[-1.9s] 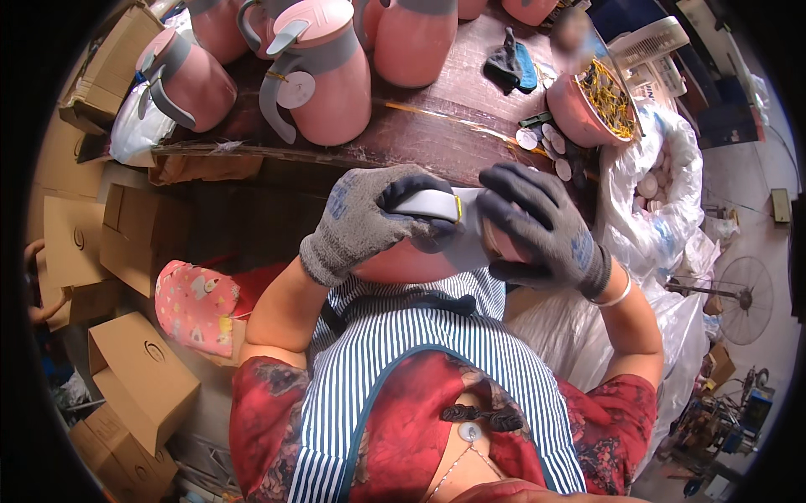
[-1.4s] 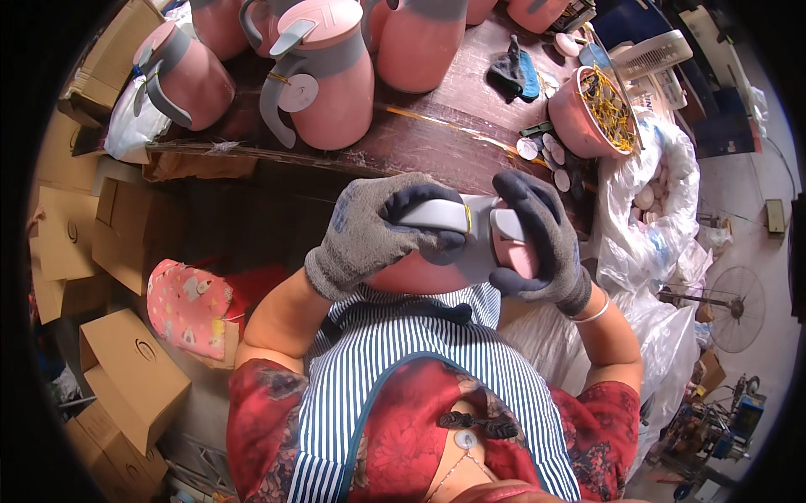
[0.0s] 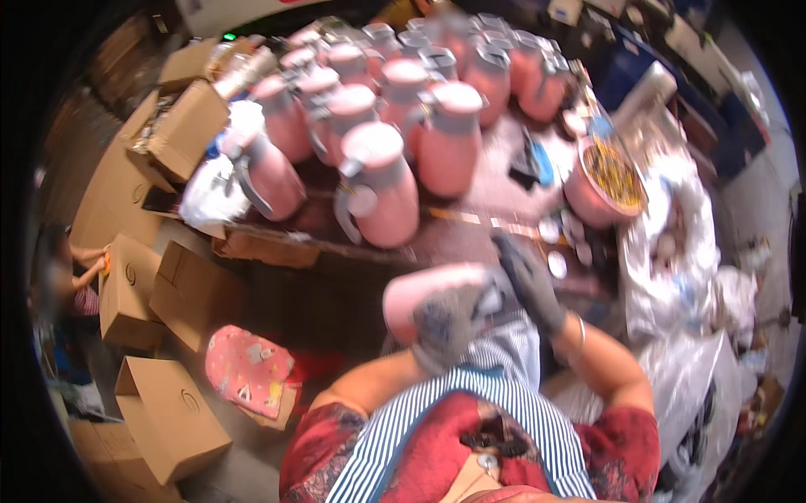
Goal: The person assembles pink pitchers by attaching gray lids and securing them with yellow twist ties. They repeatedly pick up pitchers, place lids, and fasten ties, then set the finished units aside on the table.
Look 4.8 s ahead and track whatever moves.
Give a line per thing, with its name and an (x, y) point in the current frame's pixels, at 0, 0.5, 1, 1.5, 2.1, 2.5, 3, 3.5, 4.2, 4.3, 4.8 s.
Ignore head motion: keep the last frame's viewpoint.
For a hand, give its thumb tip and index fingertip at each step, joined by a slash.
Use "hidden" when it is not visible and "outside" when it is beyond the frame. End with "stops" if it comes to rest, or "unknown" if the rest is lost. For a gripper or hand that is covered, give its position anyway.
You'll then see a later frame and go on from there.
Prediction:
pink pitcher with gray handle: (447, 302) (483, 311) (472, 316) (472, 320) (512, 265) (433, 216) (347, 188) stops
pink pitcher lid: hidden (510, 251) (489, 249) (492, 255) (531, 230) (438, 179) (328, 155) stops
pink lidded pitcher with round tag: (380, 189) (380, 189) (380, 189) (380, 189) (380, 189) (380, 189) (284, 188) (294, 167) (269, 182) stops
pink pitcher with gray handle: hidden hidden hidden hidden hidden (428, 71) (428, 71) (451, 52) (457, 124) (439, 118) (442, 124)
left hand: (480, 313)/(484, 280) (463, 277)/(461, 261) (457, 269)/(461, 263) (462, 275)/(464, 269) (484, 290)/(472, 251) (255, 218)/(242, 219) (261, 214)/(249, 210) (373, 247)/(328, 223) (360, 246)/(299, 224) (340, 248)/(280, 230) (316, 258)/(272, 245)
right hand: (494, 277)/(493, 242) (518, 226)/(501, 202) (503, 256)/(503, 233) (502, 255)/(498, 241) (499, 301)/(542, 243) (435, 250)/(476, 186) (414, 152)/(419, 114) (477, 50)/(483, 34) (478, 133)/(482, 114) (454, 124)/(460, 107) (457, 115)/(463, 100)

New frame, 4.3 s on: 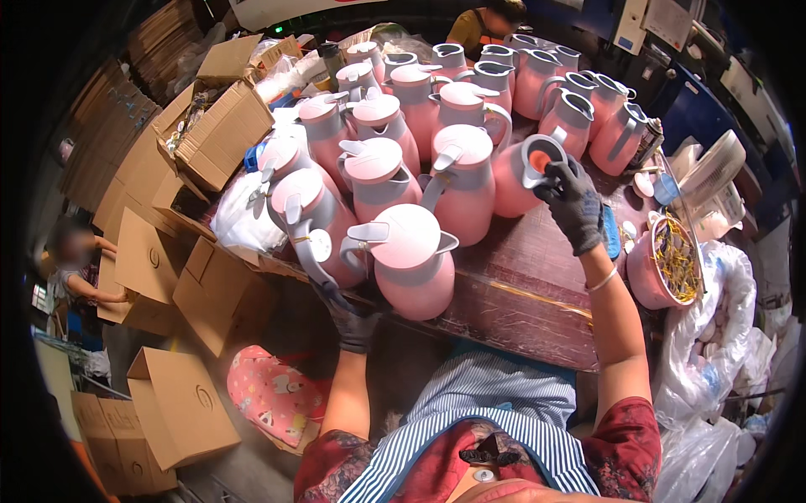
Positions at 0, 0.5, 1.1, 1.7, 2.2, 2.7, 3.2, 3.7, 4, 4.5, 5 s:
pink pitcher with gray handle: (524, 176) (525, 182) (543, 312) (499, 321) (496, 339) (547, 338) (545, 382) (532, 421) (516, 440) (528, 432) (525, 404)
pink pitcher lid: hidden hidden hidden hidden hidden (643, 334) (602, 375) (580, 426) (571, 457) (586, 435) (580, 379)
left hand: (392, 300)/(328, 276) (364, 303)/(317, 288) (507, 346)/(469, 277) (509, 298)/(508, 252) (514, 311)/(503, 244) (530, 308)/(527, 285) (556, 373)/(559, 335) (548, 433)/(552, 402) (530, 448)/(550, 417) (528, 419)/(547, 391) (534, 395)/(554, 357)
right hand: (542, 189)/(551, 171) (544, 177)/(554, 160) (550, 350)/(559, 322) (711, 322)/(712, 322) (683, 332)/(694, 324) (621, 362)/(663, 314) (582, 401)/(584, 344) (552, 441)/(579, 397) (549, 481)/(539, 464) (521, 498)/(527, 478) (644, 469)/(681, 433)

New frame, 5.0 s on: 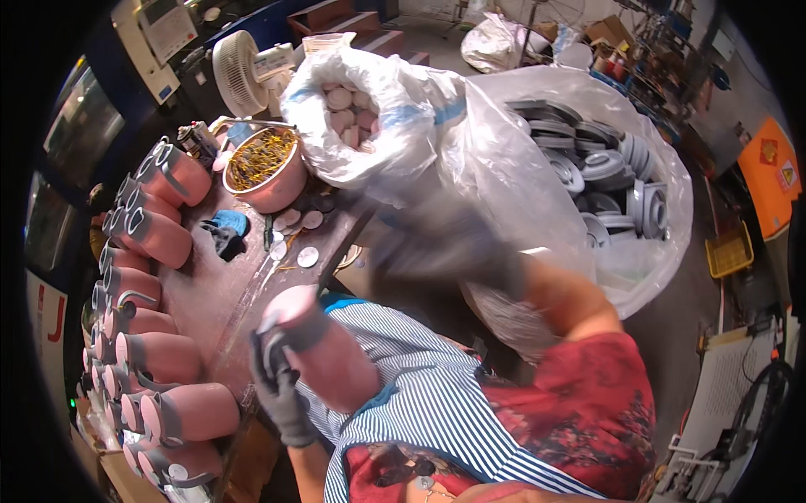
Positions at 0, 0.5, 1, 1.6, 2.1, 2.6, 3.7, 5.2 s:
pink pitcher with gray handle: (325, 355) (323, 360) (290, 363) (288, 360) (301, 363) (306, 343) (305, 343) (292, 355)
pink pitcher lid: (288, 308) hidden hidden hidden (227, 344) (236, 316) (234, 319) (203, 327)
round gray pitcher base: hidden hidden (284, 319) (312, 315) hidden hidden hidden hidden
round tag with yellow tie: (307, 257) (307, 257) (307, 257) (307, 257) (309, 253) (294, 287) (274, 332) (235, 325)
left hand: (282, 360)/(252, 334) (283, 354)/(260, 337) (232, 403)/(229, 391) (255, 402)/(230, 385) (288, 369)/(292, 349) (282, 344)/(256, 329) (281, 359)/(271, 347) (267, 330)/(240, 301)
right hand: (374, 259)/(360, 195) (586, 141)/(586, 129) (327, 369)/(273, 303) (339, 277)/(317, 319) (330, 267)/(317, 243) (317, 279)/(306, 271) (298, 325)/(285, 324) (250, 320)/(220, 297)

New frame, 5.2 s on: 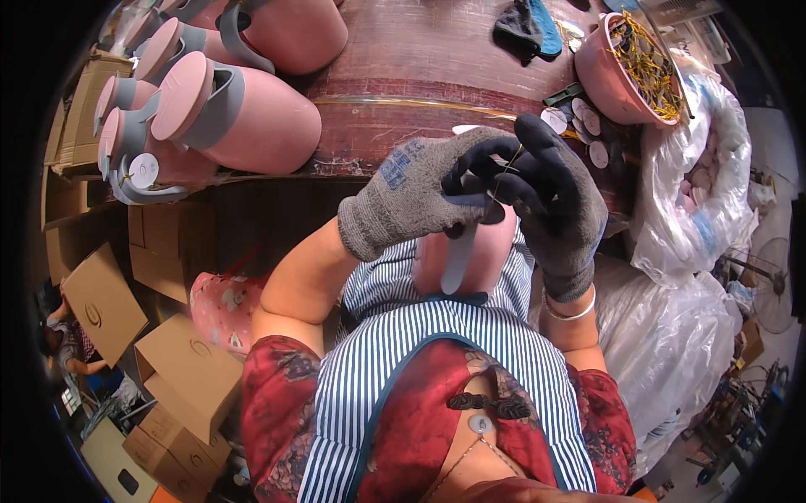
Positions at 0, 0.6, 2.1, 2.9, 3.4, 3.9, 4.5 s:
pink pitcher with gray handle: (463, 245) (461, 224) (344, 30) stops
pink pitcher lid: (472, 131) (481, 140) outside stops
round tag with yellow tie: (501, 186) (428, 151) (317, 46) stops
pink pitcher with gray handle: hidden hidden (514, 76) (440, 224) (443, 220) (442, 221) (500, 187)
gray and blue cloth: (526, 31) (526, 31) (526, 31) (482, 109) (447, 127) (452, 134) (502, 69)
left hand: (495, 213)/(508, 138) (421, 124)/(427, 117) (426, 163)/(304, 118) (389, 158)/(392, 143) (397, 169)/(404, 150) (395, 172)/(400, 151) (394, 229)/(315, 118)
right hand: (502, 183)/(525, 125) (493, 218)/(521, 168) (569, 45)/(568, 22) (477, 146)/(463, 117) (441, 154)/(443, 142) (465, 162)/(464, 139) (526, 32)/(532, 13)

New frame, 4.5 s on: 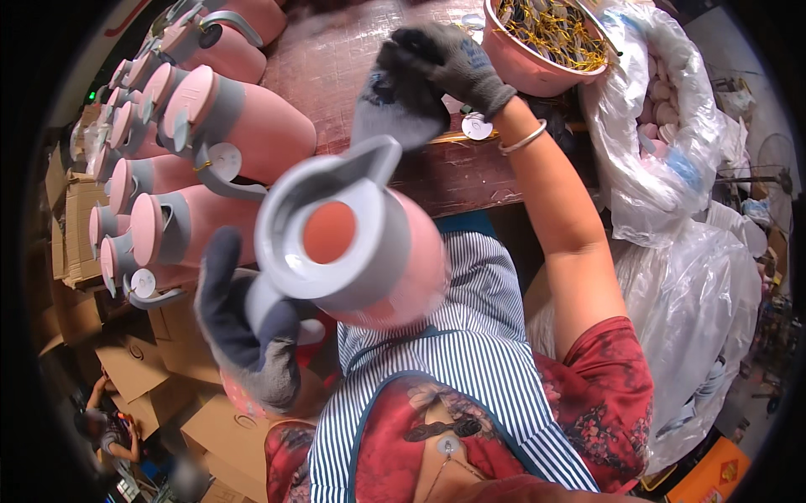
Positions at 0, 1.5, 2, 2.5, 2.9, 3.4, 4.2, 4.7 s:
pink pitcher with gray handle: (359, 245) (336, 155) (336, 155) (336, 155) (336, 155) (336, 155) (363, 232) (350, 317)
round tag with yellow tie: (476, 126) (392, 196) (398, 174) (369, 183) (344, 192) (262, 161) (337, 190) (374, 207)
pink pitcher lid: hidden hidden hidden hidden hidden hidden (381, 144) (390, 285)
left hand: (283, 309)/(224, 238) (337, 227)/(336, 209) (256, 237)/(271, 212) (373, 239)/(362, 178) (302, 230)/(294, 201) (236, 157)/(222, 138) (346, 245)/(321, 232) (350, 300)/(320, 273)
right hand: (401, 59)/(400, 36) (386, 239)/(387, 185) (418, 203)/(405, 168) (386, 223)/(380, 194) (377, 200)/(372, 176) (637, 82)/(645, 85) (441, 201)/(388, 149) (418, 331)/(346, 230)

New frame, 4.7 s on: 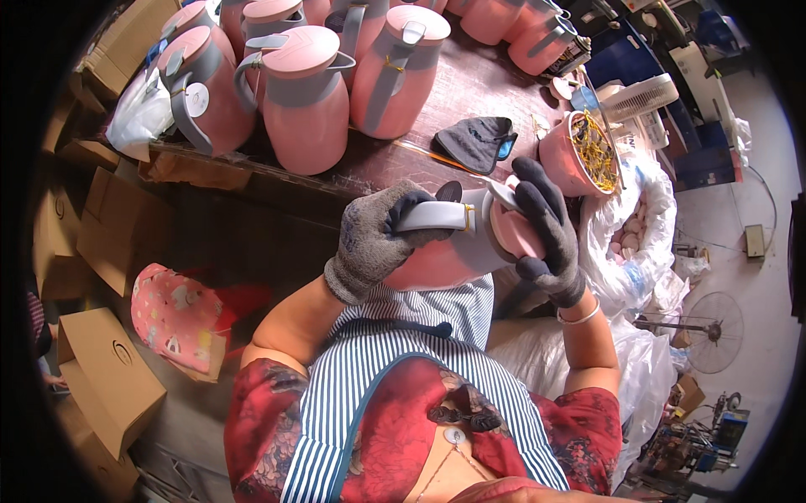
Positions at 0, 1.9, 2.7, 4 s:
pink pitcher with gray handle: (447, 245) (468, 279) (431, 269) (426, 245)
pink pitcher lid: (518, 226) (493, 198) hidden hidden
round gray pitcher base: hidden hidden (576, 228) (491, 231)
round gray pitcher base: hidden hidden (572, 234) (564, 220)
left hand: (445, 235)/(433, 203) (449, 240)/(452, 176) (396, 227)/(406, 204) (334, 212)/(333, 184)
right hand: (509, 269)/(514, 181) (637, 389)/(656, 375) (566, 252)/(568, 232) (505, 275)/(497, 224)

